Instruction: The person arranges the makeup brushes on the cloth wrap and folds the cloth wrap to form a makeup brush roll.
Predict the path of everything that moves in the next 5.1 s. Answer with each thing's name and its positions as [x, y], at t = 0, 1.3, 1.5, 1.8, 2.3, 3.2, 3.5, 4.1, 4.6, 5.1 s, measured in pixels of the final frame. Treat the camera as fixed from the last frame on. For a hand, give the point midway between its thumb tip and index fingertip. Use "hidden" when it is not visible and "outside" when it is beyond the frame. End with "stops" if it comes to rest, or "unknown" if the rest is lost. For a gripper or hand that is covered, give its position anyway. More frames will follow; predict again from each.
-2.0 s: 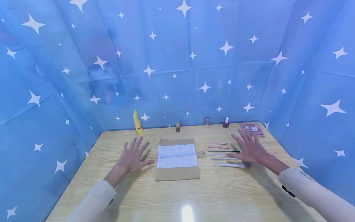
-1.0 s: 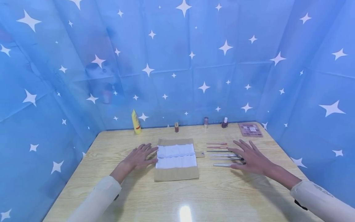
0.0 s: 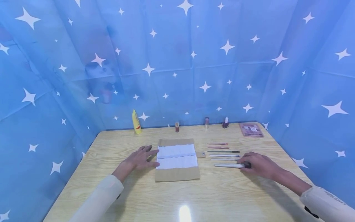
large white powder brush: [232, 166] [231, 154] [227, 151] [220, 144] [200, 139] [173, 140] [169, 139] [162, 141] [162, 148] [162, 154]
right hand: [244, 166] [238, 153] [234, 148] [226, 139] [206, 130] [178, 129] [173, 129] [168, 132] [167, 137] [167, 143]

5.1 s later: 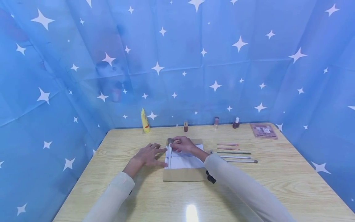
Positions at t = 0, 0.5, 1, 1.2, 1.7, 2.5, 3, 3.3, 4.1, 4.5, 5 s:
right hand: [175, 143] [175, 151] [176, 154] [177, 154] [182, 153] [204, 149] [221, 146] [231, 146] [255, 156] [258, 162] [257, 164]

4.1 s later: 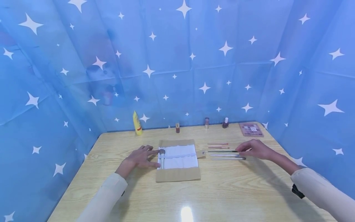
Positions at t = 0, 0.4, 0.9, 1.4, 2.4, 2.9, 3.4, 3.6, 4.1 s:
slim white brush with brown bristles: [229, 159] [229, 159] [228, 159] [229, 155] [219, 145] [206, 142] [193, 139] [189, 138] [178, 139]
right hand: [243, 152] [246, 159] [245, 160] [245, 151] [226, 132] [211, 128] [198, 126] [193, 126] [182, 127]

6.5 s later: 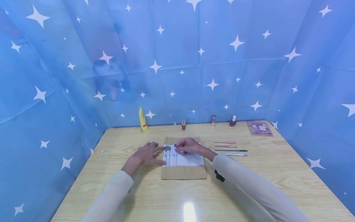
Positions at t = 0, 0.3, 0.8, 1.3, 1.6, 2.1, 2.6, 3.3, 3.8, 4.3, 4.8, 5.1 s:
thin all-white makeup brush: [232, 155] [232, 155] [232, 155] [232, 155] [232, 155] [232, 155] [232, 155] [232, 155] [233, 156] [236, 159] [235, 151] [233, 148]
right hand: [180, 149] [182, 150] [188, 148] [200, 144] [207, 143] [220, 141] [236, 143] [245, 153] [247, 156] [249, 157] [247, 146] [242, 140]

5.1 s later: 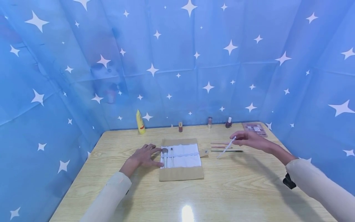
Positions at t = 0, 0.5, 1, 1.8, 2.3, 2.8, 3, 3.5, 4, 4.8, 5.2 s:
thin all-white makeup brush: [227, 147] [220, 143] [206, 137] [189, 135] [181, 135] [178, 140] [177, 140] [178, 145] [180, 152] [181, 159] [181, 160]
right hand: [237, 141] [225, 133] [211, 127] [194, 125] [185, 128] [182, 130] [181, 131] [183, 135] [184, 142] [185, 150] [186, 152]

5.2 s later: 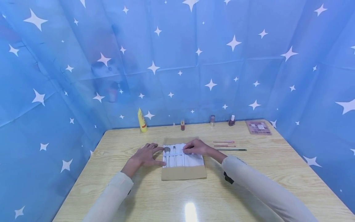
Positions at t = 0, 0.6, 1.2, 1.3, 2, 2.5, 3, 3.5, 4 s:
right hand: [188, 151] [192, 149] [205, 144] [207, 143] [227, 139] [240, 143] [246, 148] [247, 151] [248, 148]

